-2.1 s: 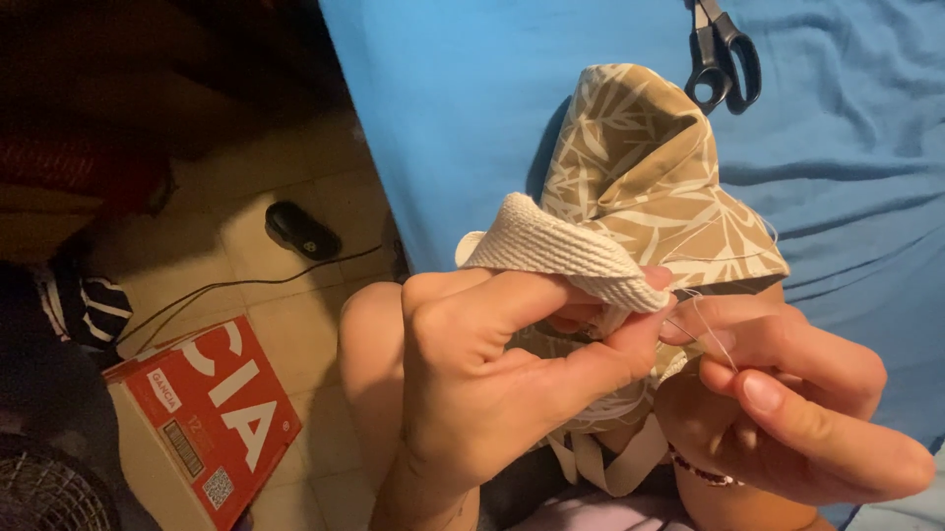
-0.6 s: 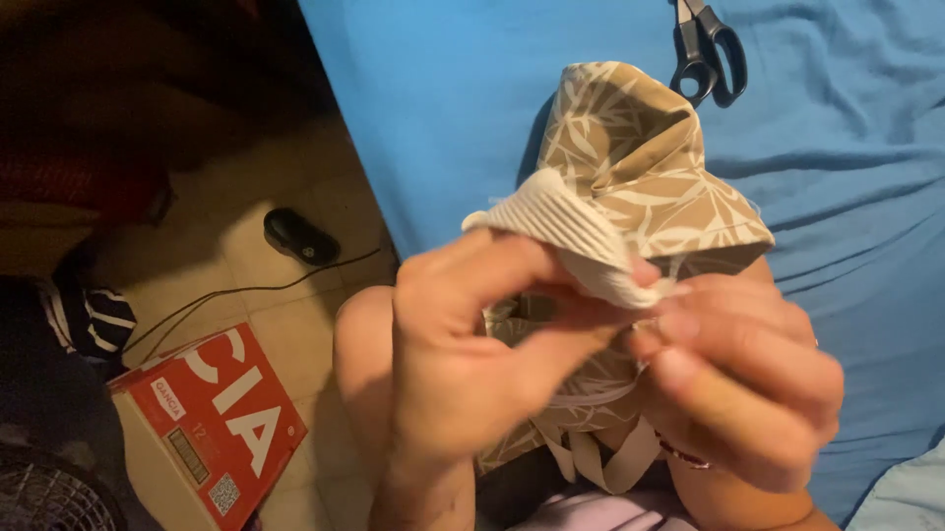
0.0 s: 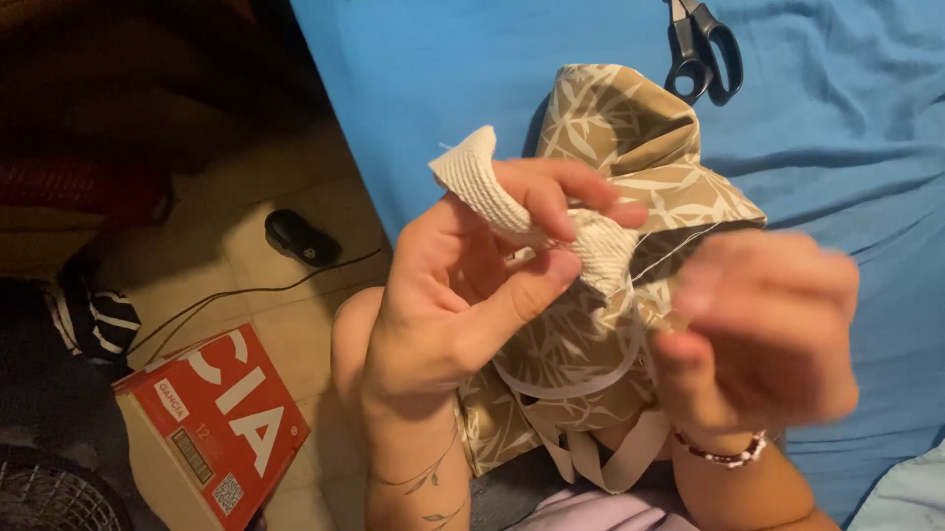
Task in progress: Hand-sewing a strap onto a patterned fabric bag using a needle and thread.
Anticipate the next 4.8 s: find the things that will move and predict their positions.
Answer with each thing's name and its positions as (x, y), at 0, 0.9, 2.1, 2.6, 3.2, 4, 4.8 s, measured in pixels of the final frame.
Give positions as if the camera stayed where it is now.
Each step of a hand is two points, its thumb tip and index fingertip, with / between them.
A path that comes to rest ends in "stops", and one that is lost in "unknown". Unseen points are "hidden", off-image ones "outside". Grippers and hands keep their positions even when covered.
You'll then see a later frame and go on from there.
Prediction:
sewing needle with white thread: (672, 317) (706, 279) (658, 294) (653, 299) (660, 290) (652, 266) (659, 269)
left hand: (573, 260)/(570, 238) (577, 299)/(628, 252) (606, 286)/(630, 330) (627, 303)/(633, 321) (626, 293)/(642, 293) (623, 295)/(630, 285) (630, 303)/(636, 269)
right hand: (671, 347)/(687, 295) (786, 273)/(820, 295) (683, 310)/(668, 304) (683, 317)/(659, 303) (701, 307)/(672, 284) (696, 230)/(667, 272) (679, 277)/(681, 281)

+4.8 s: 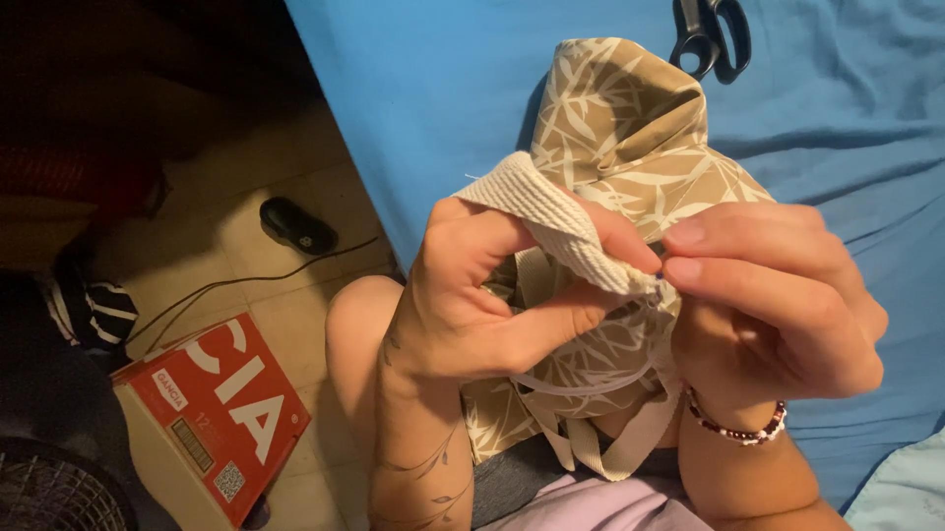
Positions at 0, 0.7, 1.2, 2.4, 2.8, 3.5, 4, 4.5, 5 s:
beige leaf-patterned bag with cream straps: (605, 258) (613, 258) (614, 267) (618, 258) (624, 258) (625, 256) (622, 260) (618, 262) (614, 260)
sewing needle with white thread: (663, 257) (790, 267) hidden (651, 267) (623, 269) (627, 271) (645, 291) (668, 298) (635, 243)
left hand: (632, 292)/(639, 257) (613, 237)/(606, 204) (578, 210)/(569, 189) (590, 229)/(579, 201) (586, 249)/(579, 233) (579, 247)/(586, 246) (578, 239)/(593, 242) (614, 260)/(604, 248) (606, 242)/(586, 215)
right hand: (684, 265)/(686, 269) (924, 336)/(876, 324) outside/(937, 279) (706, 262)/(666, 255) (621, 266)/(650, 260) (628, 267)/(652, 266) (670, 282)/(669, 301) (702, 289)/(692, 299) (745, 262)/(737, 242)

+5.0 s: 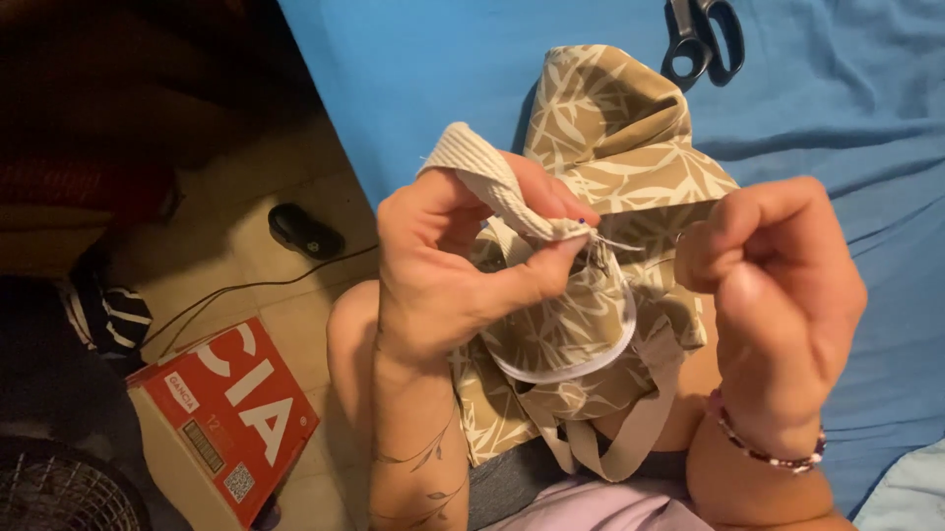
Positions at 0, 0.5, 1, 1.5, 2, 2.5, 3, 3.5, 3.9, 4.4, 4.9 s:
beige leaf-patterned bag with cream straps: (591, 263) (595, 264) (595, 263) (595, 263) (605, 263) (608, 263) (606, 263) (567, 278) (670, 454) stops
sewing needle with white thread: (620, 245) (610, 234) (610, 222) (634, 246) (767, 350) (856, 311) (856, 369) (826, 274) (720, 308) (696, 304) (778, 216)
left hand: (584, 245)/(563, 219) (593, 248)/(560, 221) (589, 243)/(553, 219) (578, 237)/(547, 213) (579, 232)/(548, 205) (588, 262)/(569, 243) (575, 209)/(554, 181) (478, 146)/(464, 130) (707, 368)/(692, 262) (354, 190)/(316, 303) (351, 179)/(322, 278)
right hand: (727, 262)/(720, 243) (606, 244)/(629, 245) (613, 265)/(639, 220) (662, 252)/(663, 257) (826, 374)/(818, 362) (909, 352)/(929, 340) (887, 371)/(851, 376) (877, 279)/(842, 283) (771, 317)/(736, 304) (728, 288)/(714, 322) (862, 271)/(815, 230)

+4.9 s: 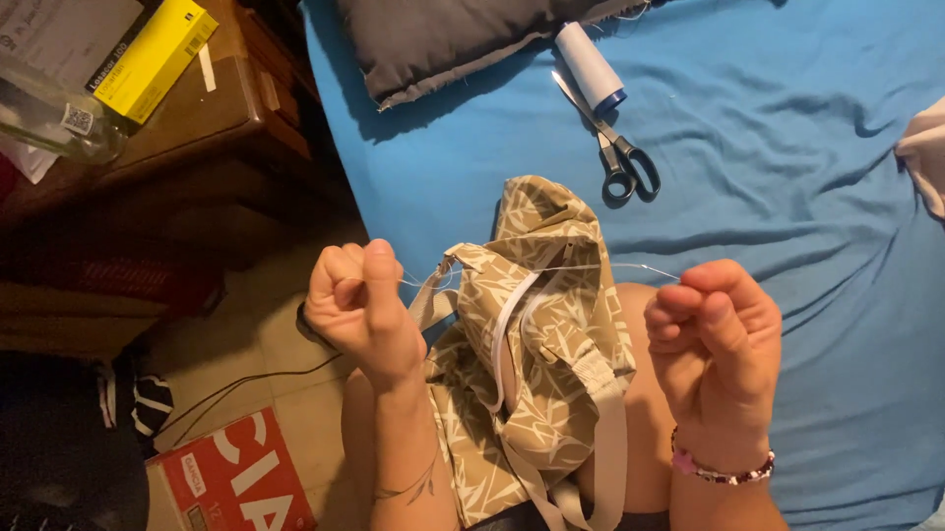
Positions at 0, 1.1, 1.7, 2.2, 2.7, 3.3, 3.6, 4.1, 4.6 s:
beige leaf-patterned bag with cream straps: (532, 354) (532, 354) (532, 354) (469, 363) (440, 293) (475, 250) (476, 256) (480, 260) (485, 263)
sewing needle with white thread: (661, 273) (593, 334) (708, 306) (558, 185) (490, 177) (487, 251) (484, 257) stops
left hand: (380, 245)/(355, 308) (655, 445)/(545, 426) (469, 302)/(447, 241) (445, 265)/(452, 251) (456, 278)/(463, 268) (459, 271)/(478, 269) (469, 268)/(478, 276) (468, 268)/(484, 282) (479, 270)/(486, 283)
right hand: (715, 305)/(690, 283) (621, 334)/(615, 300) (801, 292)/(756, 284) (612, 156)/(588, 160) (545, 157)/(505, 168) (518, 236)/(494, 253) (512, 243)/(489, 258) (505, 250)/(491, 263) (506, 248)/(489, 265)

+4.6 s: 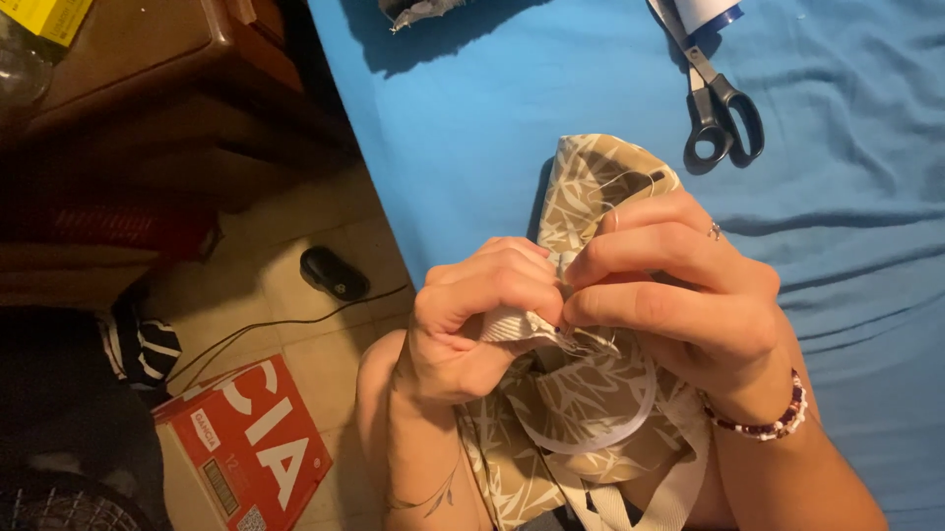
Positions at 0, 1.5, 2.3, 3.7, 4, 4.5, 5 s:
beige leaf-patterned bag with cream straps: (588, 351) (582, 351) (565, 375) (550, 372) (558, 377) (570, 396) (605, 429)
sewing needle with white thread: (565, 310) (560, 317) (565, 286) (574, 311) (587, 294) (720, 178) outside
left hand: (549, 312)/(557, 329) (550, 321)/(552, 321) (540, 268)/(528, 263) (532, 277)/(527, 271) (539, 279)/(532, 272) (521, 268)/(515, 270) (520, 270)/(516, 273)
right hand: (602, 298)/(565, 307) (599, 300)/(569, 312) (651, 335)/(614, 347) (592, 305)/(681, 304) (597, 304)/(608, 256) (775, 162)/(770, 176) outside

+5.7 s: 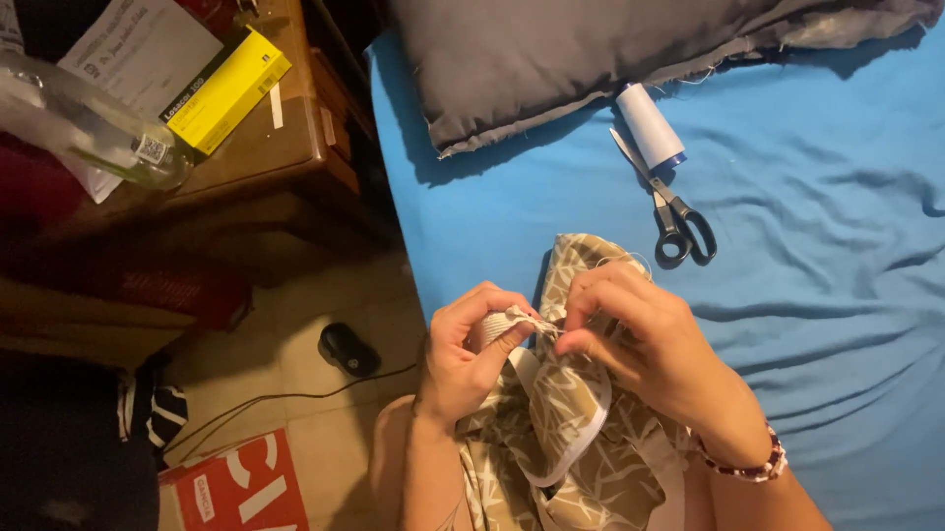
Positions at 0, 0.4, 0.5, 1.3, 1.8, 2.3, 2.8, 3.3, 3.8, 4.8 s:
sewing needle with white thread: (558, 333) (589, 312) (592, 308) (578, 292) (569, 341) (566, 344) (563, 348) (558, 350) (552, 341) (568, 358)
left hand: (534, 320)/(534, 324) (541, 322)/(541, 321) (542, 326)/(544, 322) (551, 347)/(558, 341) (520, 380)/(558, 360) (517, 378)/(556, 361) (519, 377)/(555, 362) (548, 352)/(552, 365) (554, 348)/(552, 340) (554, 339)/(544, 335)
right hand: (558, 340)/(573, 332) (595, 302)/(607, 312) (613, 300)/(618, 310) (623, 290)/(581, 289) (621, 318)/(582, 341) (608, 323)/(574, 342) (594, 328)/(570, 343) (585, 331)/(561, 348) (571, 360)/(560, 350) (582, 357)/(614, 353)

